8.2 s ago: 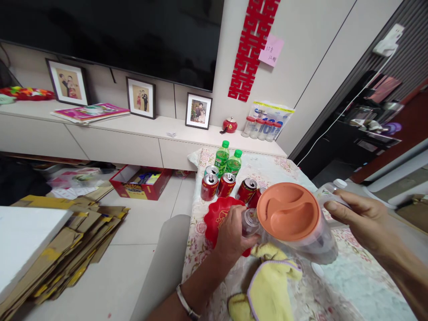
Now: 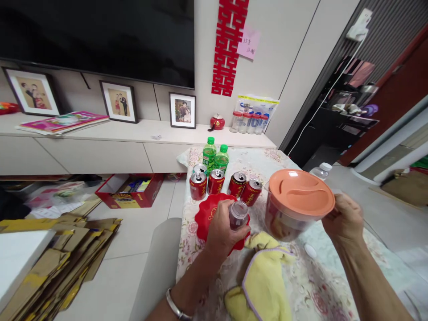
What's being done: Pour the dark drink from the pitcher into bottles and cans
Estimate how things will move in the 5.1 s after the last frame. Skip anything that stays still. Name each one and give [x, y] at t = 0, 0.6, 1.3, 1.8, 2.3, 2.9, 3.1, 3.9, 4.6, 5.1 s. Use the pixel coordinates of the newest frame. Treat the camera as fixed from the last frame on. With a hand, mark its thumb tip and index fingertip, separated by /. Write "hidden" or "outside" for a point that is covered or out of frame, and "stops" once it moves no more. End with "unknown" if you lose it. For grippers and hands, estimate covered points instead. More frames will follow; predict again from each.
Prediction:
clear pitcher with orange lid: [296, 205] [288, 203] [289, 196] stops
white bottle cap: [310, 251] [310, 251] [310, 251] [311, 250] [269, 218] [247, 210] [243, 209] [237, 210] stops
right hand: [328, 192]/[333, 209] [319, 195]/[317, 213] [321, 239]/[322, 233] [304, 249]/[308, 249] [266, 225]/[266, 209] [245, 216]/[240, 203] [241, 214]/[232, 205] [246, 215]/[230, 208] [246, 215]/[236, 216] [247, 211]/[230, 210]

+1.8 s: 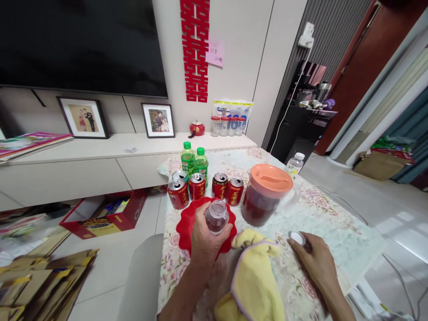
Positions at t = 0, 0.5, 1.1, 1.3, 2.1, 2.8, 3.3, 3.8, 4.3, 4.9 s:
white bottle cap: [297, 238] [246, 212] [222, 208] [219, 208] [213, 210] [216, 209] [211, 208] [215, 206] [215, 206] [210, 206]
left hand: [226, 222]/[209, 204] [225, 223]/[210, 205] [227, 222]/[211, 204] [226, 223]/[211, 204] [228, 223]/[211, 205] [227, 230]/[217, 208] [229, 234]/[223, 207] stops
right hand: [291, 239]/[295, 238] [245, 220]/[245, 204] [223, 214]/[217, 202] [220, 214]/[210, 206] [224, 214]/[208, 210] [225, 214]/[215, 217] [225, 209]/[206, 211] [218, 211]/[222, 213] [214, 214]/[225, 213] [217, 212]/[215, 214]

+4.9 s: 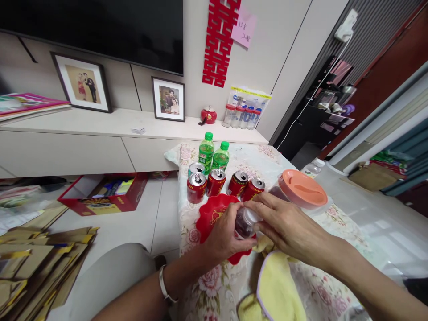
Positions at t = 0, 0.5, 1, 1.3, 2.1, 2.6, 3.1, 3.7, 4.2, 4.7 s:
clear plastic bottle with white and red label: [244, 224] [244, 223] [242, 225] [238, 219] [224, 207] [225, 206] [236, 219] [227, 209] [227, 210] hidden
white bottle cap: [251, 215] [252, 213] [253, 214] [243, 204] [220, 177] [230, 187] [240, 197] [224, 192] [221, 188] hidden
yellow cloth with purple trim: [274, 284] [274, 284] [274, 284] [274, 284] [292, 280] [238, 222] [255, 242] [235, 239] [241, 236] [245, 222]
left hand: [255, 241]/[246, 206] [255, 241]/[244, 206] [254, 244]/[245, 207] [248, 233]/[238, 201] [234, 205]/[224, 188] [247, 210]/[239, 192] [252, 229]/[242, 202] [240, 218]/[226, 197] [236, 212]/[225, 194] unknown
right hand: [255, 220]/[250, 221] [248, 216]/[254, 217] [247, 216]/[253, 214] [267, 241]/[263, 221] [296, 250]/[293, 240] [242, 218]/[249, 194] [254, 187]/[246, 187] [251, 211]/[244, 202] [251, 214]/[244, 205] [248, 209]/[246, 194]

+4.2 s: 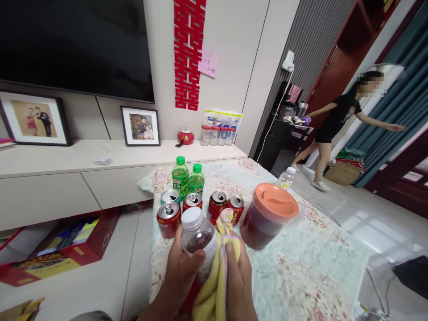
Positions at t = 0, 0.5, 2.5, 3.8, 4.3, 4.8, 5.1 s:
clear plastic bottle with white and red label: [199, 243] hidden [205, 244] [195, 233] [203, 239] [197, 244] [198, 235]
white bottle cap: [192, 218] hidden [209, 221] [191, 206] [207, 213] [197, 214] [198, 208]
yellow cloth with purple trim: [217, 272] [212, 258] [213, 276] [209, 278] [217, 257] [212, 280] [206, 280]
right hand: [228, 241]/[222, 230] [220, 238]/[219, 220] [228, 227]/[218, 227] [219, 248]/[215, 234] [222, 242]/[222, 220] [223, 236]/[211, 236] [220, 250]/[219, 232]

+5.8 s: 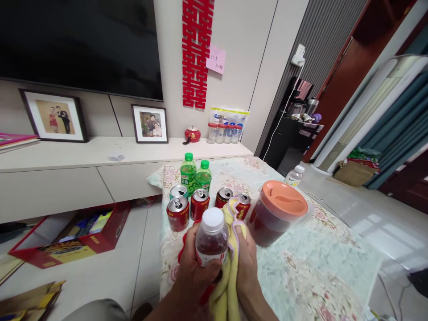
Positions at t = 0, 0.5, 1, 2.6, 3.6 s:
clear plastic bottle with white and red label: [211, 243] [200, 231] hidden [199, 239] hidden
white bottle cap: [213, 218] [196, 204] hidden [186, 215] hidden
yellow cloth with purple trim: [229, 263] [217, 269] [225, 249] [226, 282] [221, 235]
left hand: [220, 255]/[207, 227] [207, 233]/[198, 223] unknown
right hand: [236, 224]/[224, 222] [224, 248]/[222, 230] [227, 248]/[230, 221] [229, 248]/[216, 246] [220, 234]/[209, 226]

